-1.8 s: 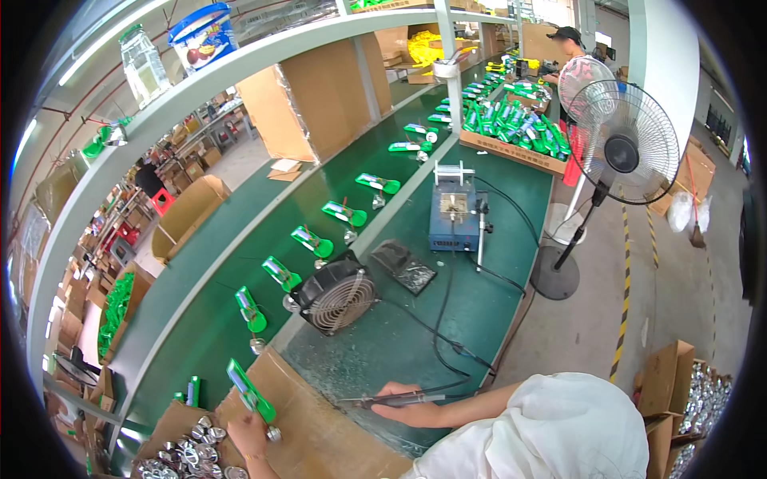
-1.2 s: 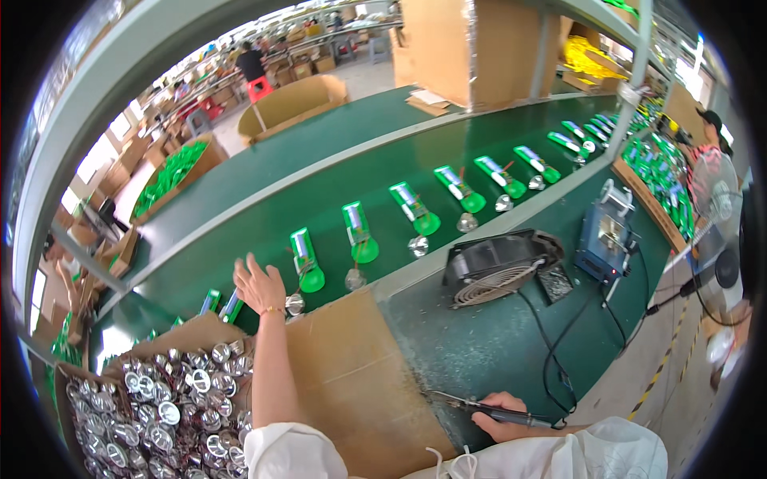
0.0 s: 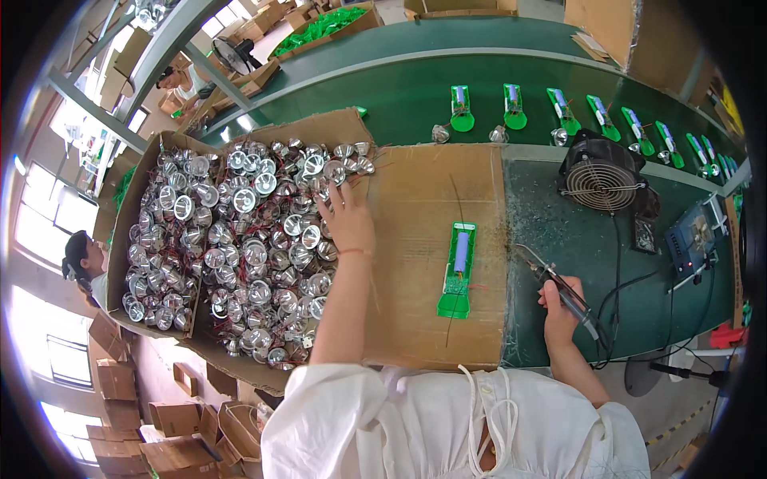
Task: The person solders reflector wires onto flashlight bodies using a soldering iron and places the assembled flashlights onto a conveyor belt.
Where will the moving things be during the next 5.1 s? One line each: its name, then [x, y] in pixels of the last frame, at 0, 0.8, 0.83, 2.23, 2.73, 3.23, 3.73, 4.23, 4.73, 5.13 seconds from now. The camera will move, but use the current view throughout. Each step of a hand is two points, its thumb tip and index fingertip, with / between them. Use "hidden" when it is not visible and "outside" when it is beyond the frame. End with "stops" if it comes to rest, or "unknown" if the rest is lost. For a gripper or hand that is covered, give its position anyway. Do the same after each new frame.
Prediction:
soldering iron: [566, 296] [526, 327] [524, 327] [526, 318] [522, 318] [538, 322] [554, 305] [545, 293] [544, 303] [553, 313]
green flashlight body: [458, 269] [458, 269] [458, 269] [458, 269] [458, 269] [458, 269] [458, 269] [441, 200] [436, 108] [447, 112]
silver reflector with wires: [334, 175] hidden hidden [437, 326] [437, 329] [437, 330] [432, 330] [446, 252] [447, 126] [461, 129]
left hand: [362, 208]/[357, 203] [446, 294]/[441, 295] [447, 294]/[442, 296] [444, 290]/[440, 288] [448, 291]/[441, 294] [449, 291]/[441, 294] [446, 292]/[438, 294] [430, 222]/[425, 227] [428, 110]/[420, 115] [392, 114]/[392, 94]
right hand: [550, 279]/[555, 279] [504, 321]/[512, 314] [503, 321]/[512, 315] [505, 312]/[514, 311] [502, 311]/[512, 310] [517, 311]/[524, 308] [534, 293]/[541, 291] [529, 276]/[534, 275] [527, 289]/[538, 281] [530, 303]/[543, 296]

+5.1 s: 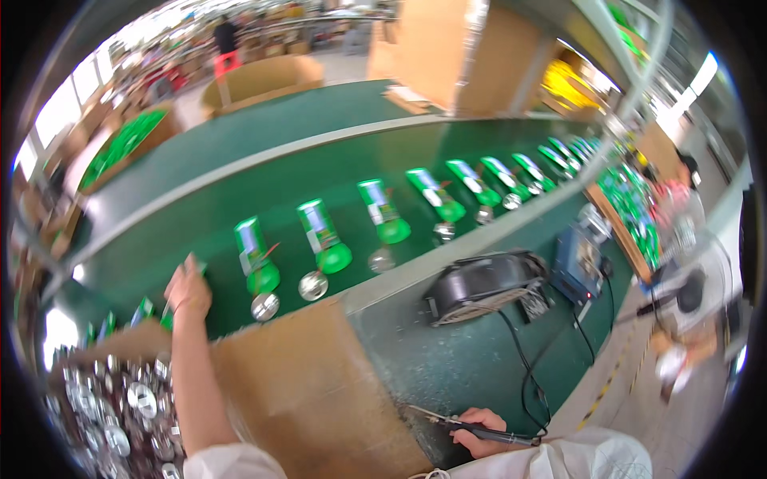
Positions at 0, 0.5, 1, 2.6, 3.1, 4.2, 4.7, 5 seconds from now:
soldering iron: [479, 431] [478, 400] [485, 399] [446, 405] [436, 409] [399, 398] [394, 393] [389, 399]
green flashlight body: [255, 254] [267, 243] [278, 241] [316, 258] stops
green flashlight body: [174, 305] [277, 363] [277, 363] [352, 453] stops
left hand: [195, 281]/[188, 252] [284, 283]/[268, 268] [297, 284]/[281, 276] [350, 397]/[316, 379] [197, 430]/[174, 423] [253, 453]/[230, 431] outside [303, 477]/[272, 462]
right hand: [451, 435]/[460, 423] [477, 409]/[480, 391] [478, 400]/[477, 387] [441, 408]/[441, 395] [427, 409]/[430, 392] [394, 397]/[397, 381] [388, 394]/[392, 376] [387, 399]/[383, 381]

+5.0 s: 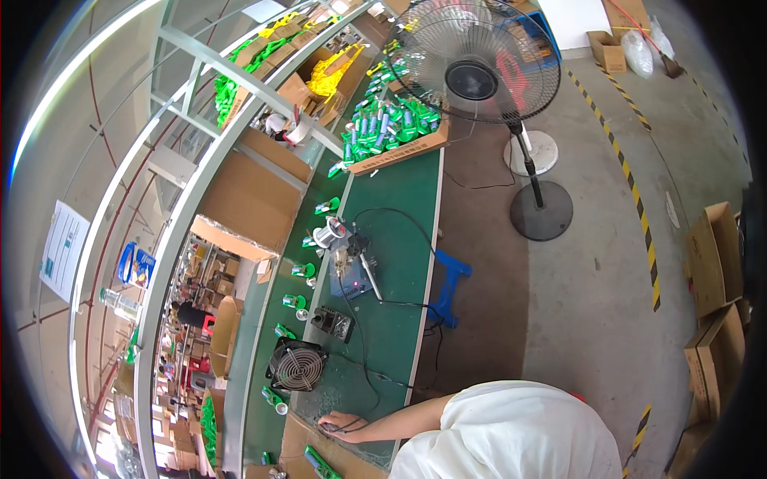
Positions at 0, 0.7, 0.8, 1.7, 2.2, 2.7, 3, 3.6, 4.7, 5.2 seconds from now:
soldering iron: [332, 428] [351, 431] [359, 425] [357, 445] [357, 443] [356, 443] [355, 442] [363, 444] [352, 415] [352, 412]
green flashlight body: [321, 463] [321, 463] [321, 463] [321, 463] [321, 463] [321, 463] [321, 463] [319, 462] [275, 415] [275, 415]
left hand: outside outside outside [343, 472]/[346, 474] [344, 472]/[347, 474] [341, 471]/[346, 474] [344, 469]/[349, 473] [347, 475]/outside [302, 427]/[295, 429] [319, 452]/[309, 451]
right hand: [325, 428]/[320, 422] [338, 433]/[333, 427] [344, 432]/[342, 426] [351, 455]/[352, 449] [352, 453]/[354, 447] unknown

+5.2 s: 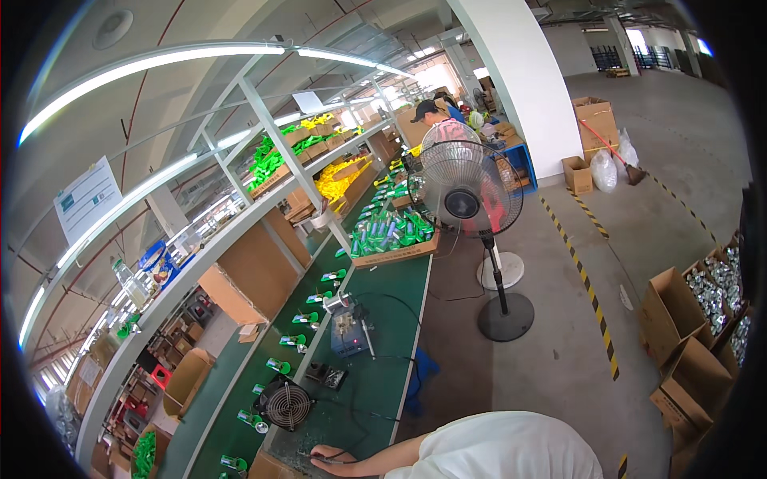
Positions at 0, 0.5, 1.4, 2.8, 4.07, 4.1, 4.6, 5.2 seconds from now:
soldering iron: [328, 460] [350, 449] [349, 465] [348, 467] [347, 467] [348, 468] [360, 452] [362, 455]
green flashlight body: outside outside outside outside outside outside outside [237, 478]
right hand: [313, 459]/[315, 454] [333, 451]/[334, 446] [334, 470]/[334, 465] [333, 473]/[334, 470] [334, 472]/[333, 470] [334, 472]/[333, 469] [348, 459]/[347, 456] [354, 462]/[353, 457]

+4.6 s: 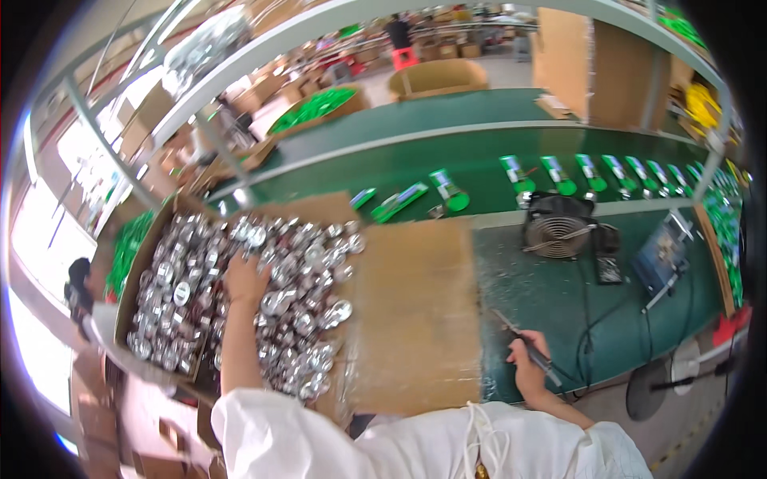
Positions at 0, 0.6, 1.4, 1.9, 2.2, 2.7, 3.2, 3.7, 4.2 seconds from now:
soldering iron: [531, 351] [527, 354] [530, 354] [530, 350] [535, 341] [534, 349] [502, 350] [491, 351] [491, 353]
green flashlight body: [399, 202] [390, 204] [412, 250] [428, 307] stops
silver reflector with wires: hidden hidden hidden [349, 317] [354, 317] [378, 331] [404, 345] stops
left hand: [268, 265]/[256, 255] [389, 226]/[379, 208] [420, 286]/[406, 280] [364, 327]/[349, 311] [360, 327]/[348, 314] [364, 286]/[361, 285] [405, 321]/[397, 312] [419, 332]/[415, 332] [420, 332]/[416, 333]
right hand: [516, 340]/[518, 334] [515, 347]/[518, 340] [517, 345]/[520, 338] [517, 339]/[519, 333] [524, 334]/[526, 328] [524, 338]/[524, 334] [486, 347]/[491, 337] [467, 345]/[475, 342] [470, 346]/[477, 343]

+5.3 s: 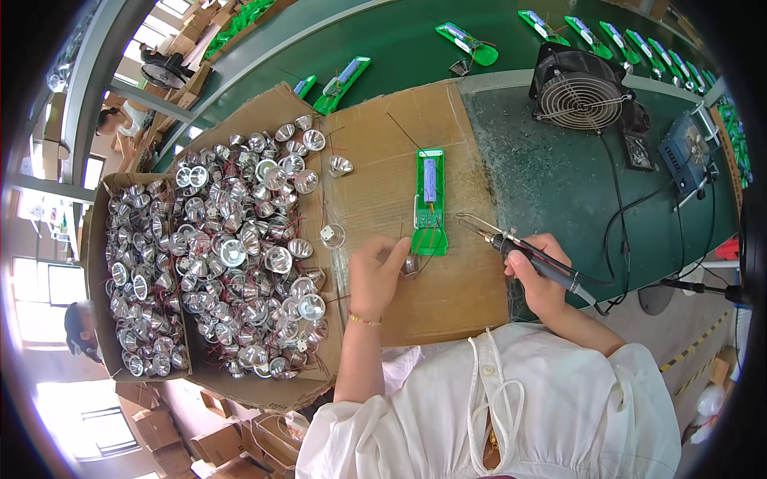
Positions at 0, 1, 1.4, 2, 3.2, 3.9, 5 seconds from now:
soldering iron: [539, 262] [532, 253] [560, 247] [560, 250] [564, 236] [566, 235] [532, 262]
green flashlight body: [342, 84] [342, 84] [342, 84] [366, 62] [429, 217] stops
silver reflector with wires: [410, 266] [404, 240] [413, 265] [420, 83] stops
silver reflector with wires: [340, 165] [340, 165] [340, 165] hidden [316, 158] [408, 102] hidden
left hand: [405, 240]/[402, 247] [424, 228]/[416, 234] [413, 230]/[408, 235] [372, 83]/[354, 66] [347, 148]/[337, 153] [410, 42]/[410, 61] [430, 245]/[424, 249]
right hand: [513, 253]/[519, 248] [501, 241]/[508, 238] [537, 235]/[542, 235] [536, 236]/[543, 232] [542, 222]/[546, 218] [542, 221]/[545, 218] [501, 252]/[510, 251]

